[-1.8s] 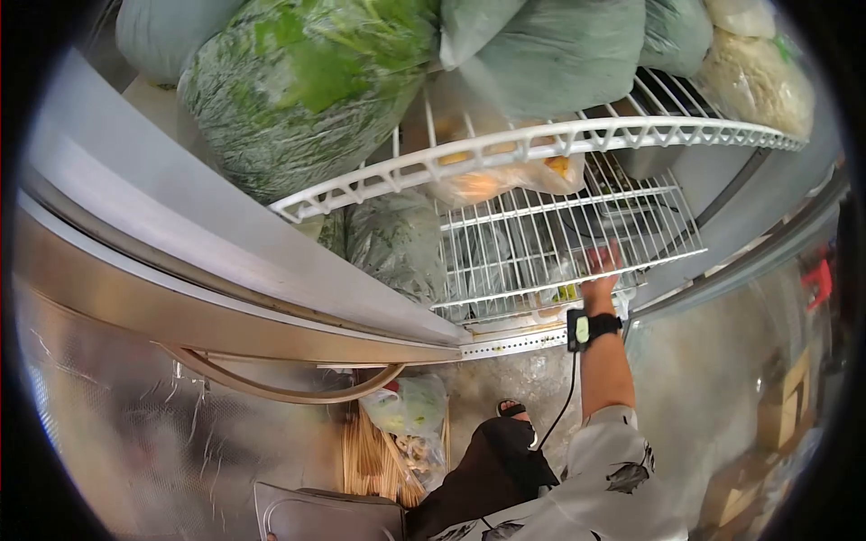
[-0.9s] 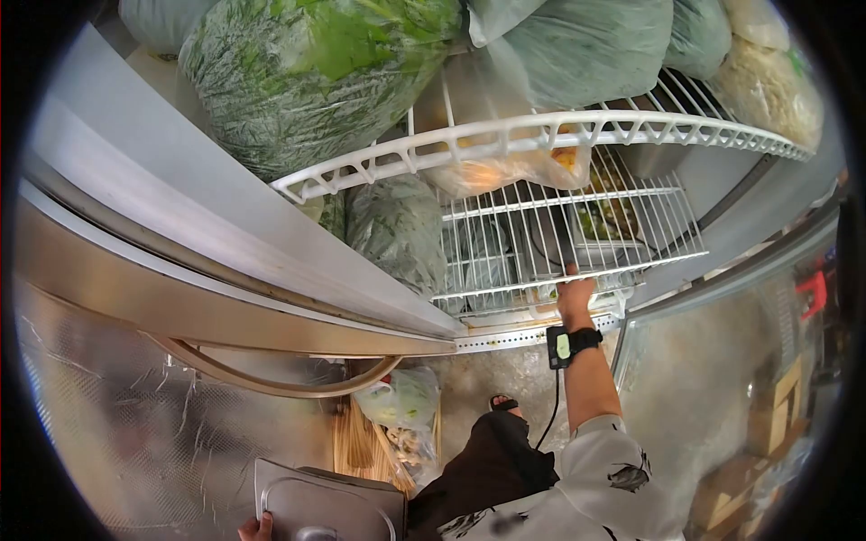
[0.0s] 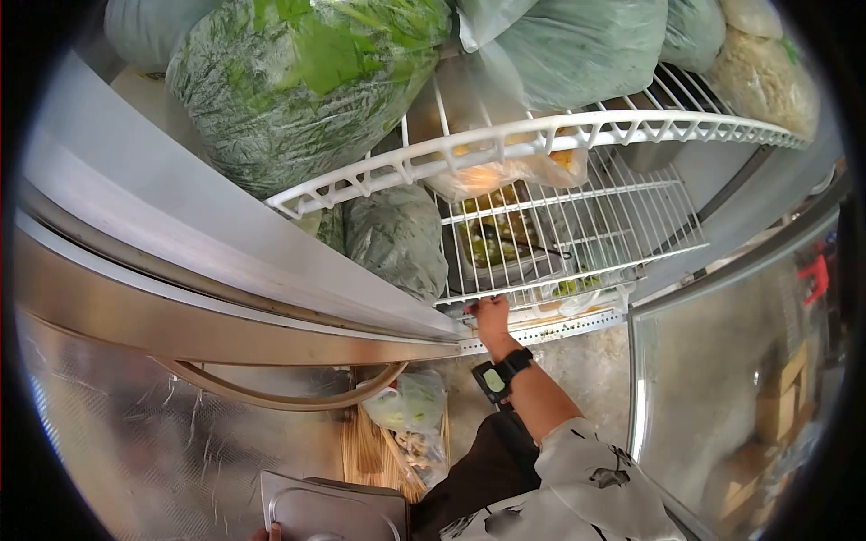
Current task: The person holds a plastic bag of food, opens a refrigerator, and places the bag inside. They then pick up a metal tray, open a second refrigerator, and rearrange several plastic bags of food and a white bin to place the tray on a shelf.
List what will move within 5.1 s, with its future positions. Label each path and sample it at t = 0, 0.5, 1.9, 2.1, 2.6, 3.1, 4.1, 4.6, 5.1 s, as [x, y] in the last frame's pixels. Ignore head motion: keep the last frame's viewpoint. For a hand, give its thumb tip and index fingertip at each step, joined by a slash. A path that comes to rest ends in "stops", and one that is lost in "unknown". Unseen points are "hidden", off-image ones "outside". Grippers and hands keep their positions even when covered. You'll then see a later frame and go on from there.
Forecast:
steel pan with knobbed lid: [336, 514] [334, 529] [565, 411] [600, 364] [604, 292] [602, 266] [594, 204] stops
stacked steel pans with food on top: [498, 243] [485, 236] [477, 239] stops
white plastic bin: hidden hidden [578, 288] [578, 288] [578, 288] [578, 288] [578, 288] [575, 297] [582, 318]
large bag of greens with yellow label: hidden hidden hidden hidden hidden hidden hidden [559, 287] [569, 326]
left hand: [277, 528]/[283, 539] [275, 537]/outside [521, 374]/[497, 388] [562, 326]/[540, 343] [555, 271]/[544, 280] [541, 263]/[544, 263] [516, 403]/[519, 402] [541, 325]/[524, 312] [573, 344]/[566, 314]
right hand: [480, 292]/[483, 296] [462, 273]/[460, 279] [654, 385]/[645, 401] [678, 332]/[674, 341] [668, 262]/[666, 252] [627, 356]/[623, 349] [599, 319]/[596, 322] [592, 302]/[587, 305] [602, 345]/[598, 341]

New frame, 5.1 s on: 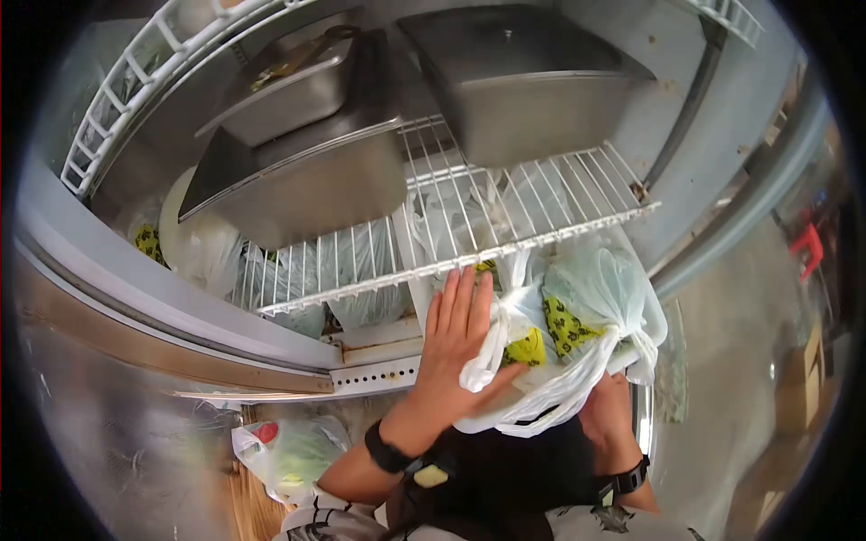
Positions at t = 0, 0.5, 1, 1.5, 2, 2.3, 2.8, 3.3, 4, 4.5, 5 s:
white plastic bin: [541, 318] [546, 324] [546, 324] [546, 324] [527, 316] [517, 251] [508, 237] stops
large bag of greens with yellow label: [511, 325] [492, 312] [436, 331] [468, 225] stops
small bag of greens with yellow label: [595, 300] [638, 306] [682, 312] [543, 215] stops
knotted pale green bag of vegetables: [365, 281] [365, 281] [365, 281] [365, 281] [365, 281] [343, 268] [373, 350] [336, 401] [366, 421] [327, 461] [302, 465]
knotted bag of leafy greens: [291, 295] [291, 295] [291, 295] [291, 295] [291, 295] [291, 295] [291, 295] [291, 295] [307, 298] [357, 376] [373, 399]
left hand: [521, 361]/[492, 287] [396, 292]/[405, 279] [350, 358]/[335, 327] [424, 377]/[406, 330] [394, 299]/[339, 263] [385, 261]/[350, 234] [359, 356]/[348, 349] [381, 425]/[347, 404] [398, 441]/[394, 417] [339, 461]/[327, 450] [384, 483]/[352, 432]
right hand: [592, 358]/[581, 353] [612, 301]/[648, 251] [700, 320]/[684, 294] [621, 334]/[655, 293] [538, 369]/[544, 351] [521, 295]/[517, 267] [506, 287]/[509, 258] [388, 367]/[395, 330] [330, 286]/[337, 264] [449, 371]/[453, 364] [405, 465]/[407, 463]

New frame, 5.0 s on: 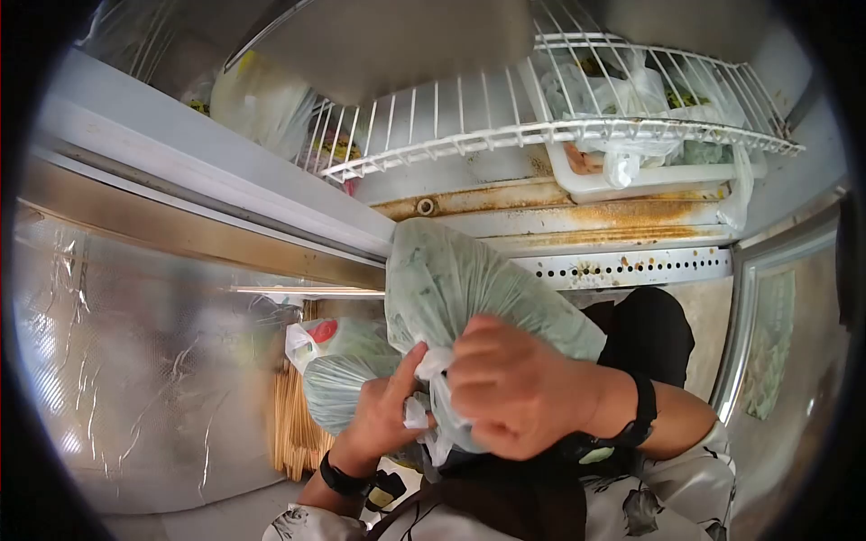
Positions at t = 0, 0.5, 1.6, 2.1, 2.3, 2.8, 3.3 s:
knotted pale green bag of vegetables: [345, 390] [317, 437] [432, 460] [448, 443] [441, 435] [408, 431] hidden
knotted bag of leafy greens: [480, 311] [412, 380] [375, 425] [395, 408] [399, 405] [354, 370] [334, 421]
clear bag of pale green vegetables: hidden hidden hidden [422, 225] [430, 209] [421, 371] [386, 397]
left hand: [445, 416]/[421, 347] [399, 450]/[384, 422] [405, 449]/[401, 449] [406, 444]/[403, 441] [401, 449]/[401, 444] [363, 432]/[361, 423] [368, 426]/[370, 411]
right hand: [487, 411]/[491, 409] [462, 337]/[442, 331] [395, 136]/[388, 130] [424, 209]/[420, 178] [413, 179]/[417, 124] [398, 399]/[370, 364] [329, 452]/[320, 390]

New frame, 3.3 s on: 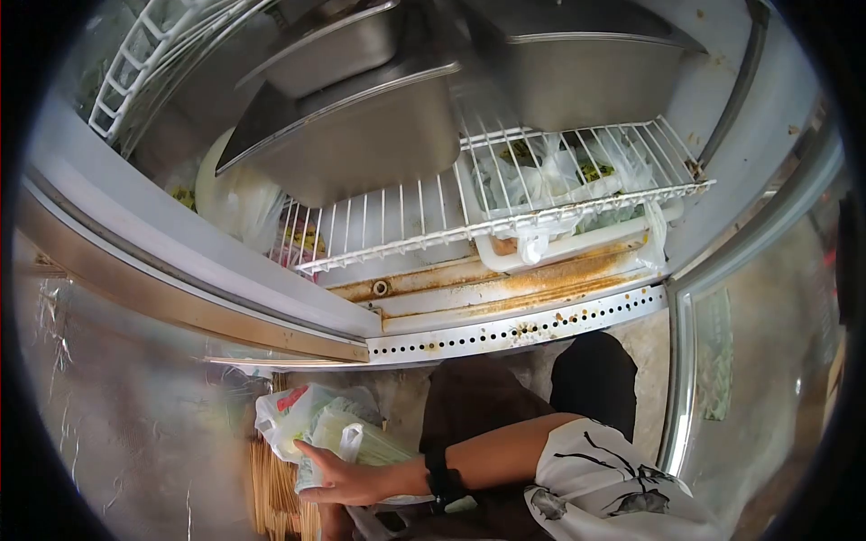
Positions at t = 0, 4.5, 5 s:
clear bag of potatoes: hidden [596, 327] [651, 325]
right hand: [313, 496]/[300, 445] [611, 362]/[606, 330] [698, 301]/[702, 276]

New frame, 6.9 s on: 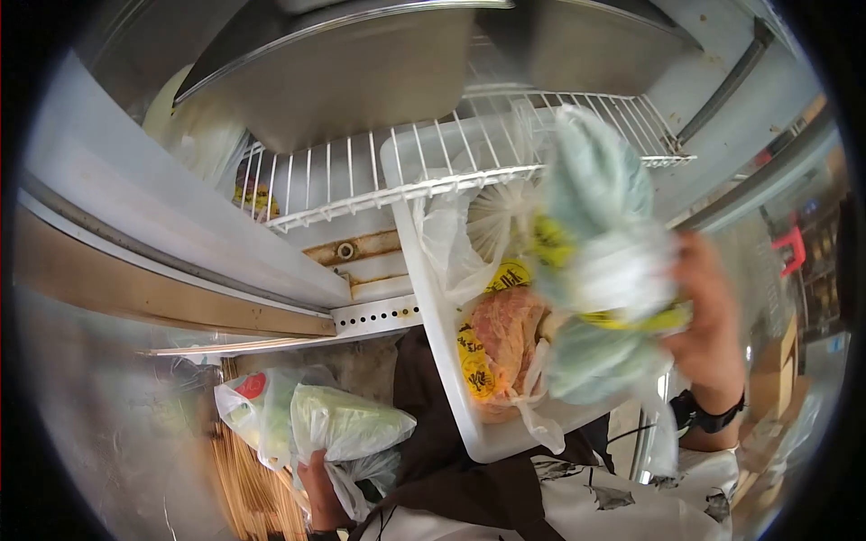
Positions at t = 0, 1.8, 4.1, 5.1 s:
white plastic bin: [514, 284] hidden [558, 151] [558, 151]
large bag of greens with yellow label: [595, 210] [541, 142] hidden hidden
small bag of greens with yellow label: [602, 345] [577, 150] hidden hidden
clear bag of pale green vegetables: [349, 423] hidden outside hidden

